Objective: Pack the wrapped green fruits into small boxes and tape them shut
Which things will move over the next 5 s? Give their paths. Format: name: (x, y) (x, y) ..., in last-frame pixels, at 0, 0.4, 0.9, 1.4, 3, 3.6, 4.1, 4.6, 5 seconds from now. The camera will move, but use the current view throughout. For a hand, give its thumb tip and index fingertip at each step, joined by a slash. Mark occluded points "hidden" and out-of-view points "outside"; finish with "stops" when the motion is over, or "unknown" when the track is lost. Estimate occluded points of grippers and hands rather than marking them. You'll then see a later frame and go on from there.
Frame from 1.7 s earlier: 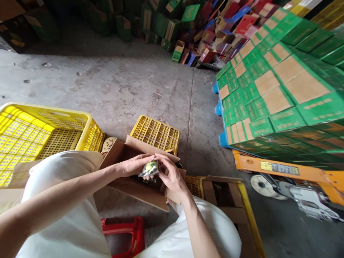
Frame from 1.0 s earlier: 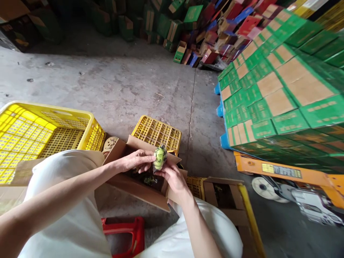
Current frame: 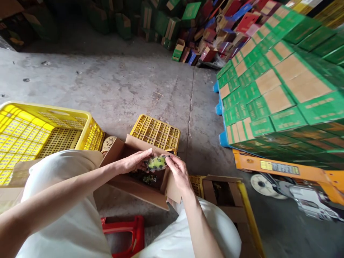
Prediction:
left hand: (153, 151)/(160, 158) (155, 160)/(158, 160) (155, 164)/(161, 157) (155, 161)/(159, 159) (154, 157)/(154, 160) (154, 154)/(157, 155) (155, 161)/(158, 153) (156, 153)/(158, 159) (156, 158)/(158, 159)

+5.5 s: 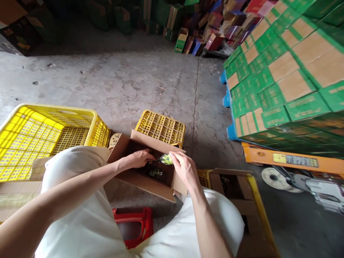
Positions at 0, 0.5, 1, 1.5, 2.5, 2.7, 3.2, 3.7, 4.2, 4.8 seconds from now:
wrapped yellow fruit: hidden hidden hidden (155, 161) (165, 154) (166, 155) (163, 154) (167, 157) (165, 153) (162, 154)
left hand: (148, 160)/(155, 161) (141, 169)/(149, 167) (143, 165)/(148, 159) (145, 161)/(150, 161) (158, 151)/(159, 145) (160, 158)/(165, 147) (163, 158)/(163, 162) (161, 160)/(165, 158) (161, 148)/(155, 153) (161, 151)/(160, 152)
right hand: (172, 154)/(167, 153) (170, 157)/(166, 156) (168, 158)/(163, 158) (165, 162)/(160, 159) (174, 149)/(172, 154) (173, 149)/(172, 154) (174, 150)/(172, 144) (174, 148)/(171, 151) (177, 147)/(176, 157) (167, 157)/(171, 141)

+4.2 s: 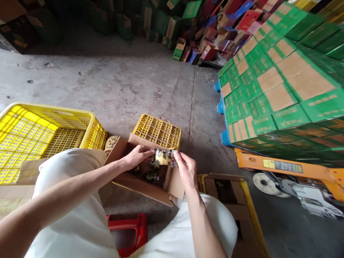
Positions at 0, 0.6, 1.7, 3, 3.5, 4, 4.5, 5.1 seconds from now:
wrapped yellow fruit: (163, 157) (160, 158) (155, 158) (165, 156) (168, 159) (159, 156) (159, 159) (159, 154)
left hand: (159, 152)/(152, 156) (159, 155)/(157, 156) (154, 144)/(150, 154) (167, 167)/(167, 153) (170, 170)/(169, 156) (160, 167)/(160, 145) (160, 167)/(160, 152) (161, 152)/(157, 143)
right hand: (174, 151)/(173, 161) (165, 161)/(168, 145) (159, 158)/(158, 153) (170, 162)/(173, 150) (178, 159)/(176, 159) (169, 150)/(168, 150) (165, 156)/(164, 149) (169, 159)/(163, 160)

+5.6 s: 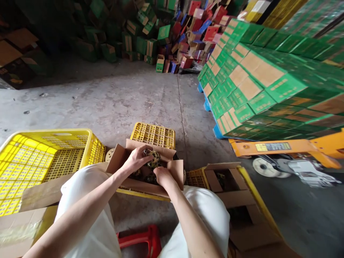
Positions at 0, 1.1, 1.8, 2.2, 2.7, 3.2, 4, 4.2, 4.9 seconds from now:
wrapped green fruit: (152, 178) (162, 159) (162, 157) (164, 154) (163, 153) (160, 152) (162, 162) (160, 160) (167, 158)
left hand: (153, 156)/(153, 150) (162, 162)/(161, 154) (159, 152)/(162, 154) (161, 159)/(162, 151) (162, 161)/(163, 151) (160, 155)/(163, 147) (164, 164)/(164, 155) (164, 166)/(162, 156) (162, 160)/(165, 157)
right hand: (161, 175)/(154, 176) (170, 156)/(168, 155) (174, 151)/(173, 155) (177, 150)/(176, 151) (165, 156)/(163, 149) (163, 157)/(164, 145) (168, 152)/(168, 156) (167, 153)/(166, 154) (178, 149)/(178, 151)

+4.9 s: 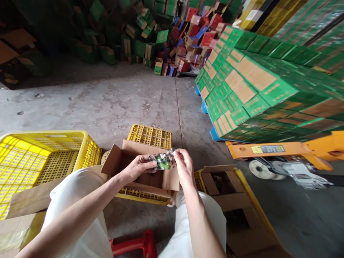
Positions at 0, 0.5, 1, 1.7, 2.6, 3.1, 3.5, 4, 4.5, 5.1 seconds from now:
wrapped green fruit: (162, 161) (159, 160) (156, 154) (157, 160) (161, 156) (161, 157) (161, 156) (160, 156) stops
left hand: (157, 163)/(160, 159) (154, 155)/(153, 157) (150, 149)/(152, 148) (154, 156)/(154, 157) (156, 160)/(155, 151) (156, 160)/(156, 155) (156, 161)/(157, 154) (156, 160)/(157, 152) (156, 160)/(155, 154) (156, 161)/(155, 151)
right hand: (173, 151)/(173, 153) (170, 151)/(171, 148) (163, 157)/(163, 151) (162, 157)/(161, 154) (171, 151)/(170, 150) (171, 152)/(169, 151) (172, 152)/(170, 152) (169, 152)/(168, 152) (167, 153)/(167, 149) (162, 159)/(161, 154)

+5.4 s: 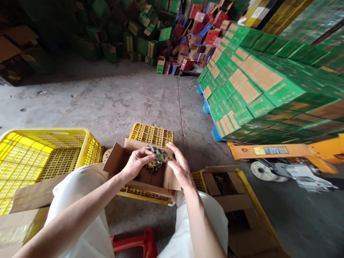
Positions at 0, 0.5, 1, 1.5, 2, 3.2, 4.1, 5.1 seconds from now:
wrapped green fruit: (159, 154) (160, 155) (159, 156) (161, 160) (163, 169) (158, 167) (155, 180) (155, 180)
wrapped yellow fruit: hidden hidden hidden hidden (133, 174) (140, 169) (156, 163) (155, 168)
left hand: (156, 156)/(153, 156) (156, 154)/(154, 143) (158, 160)/(157, 151) (157, 155)/(155, 155) (144, 157)/(144, 159) (135, 170)/(143, 165) (155, 174)/(160, 158) (159, 168)/(164, 163)
right hand: (168, 158)/(166, 145) (166, 156)/(169, 144) (165, 156)/(163, 150) (167, 153)/(164, 153) (166, 162)/(163, 165) (166, 163)/(162, 164) (158, 162)/(160, 154) (162, 160)/(162, 162)

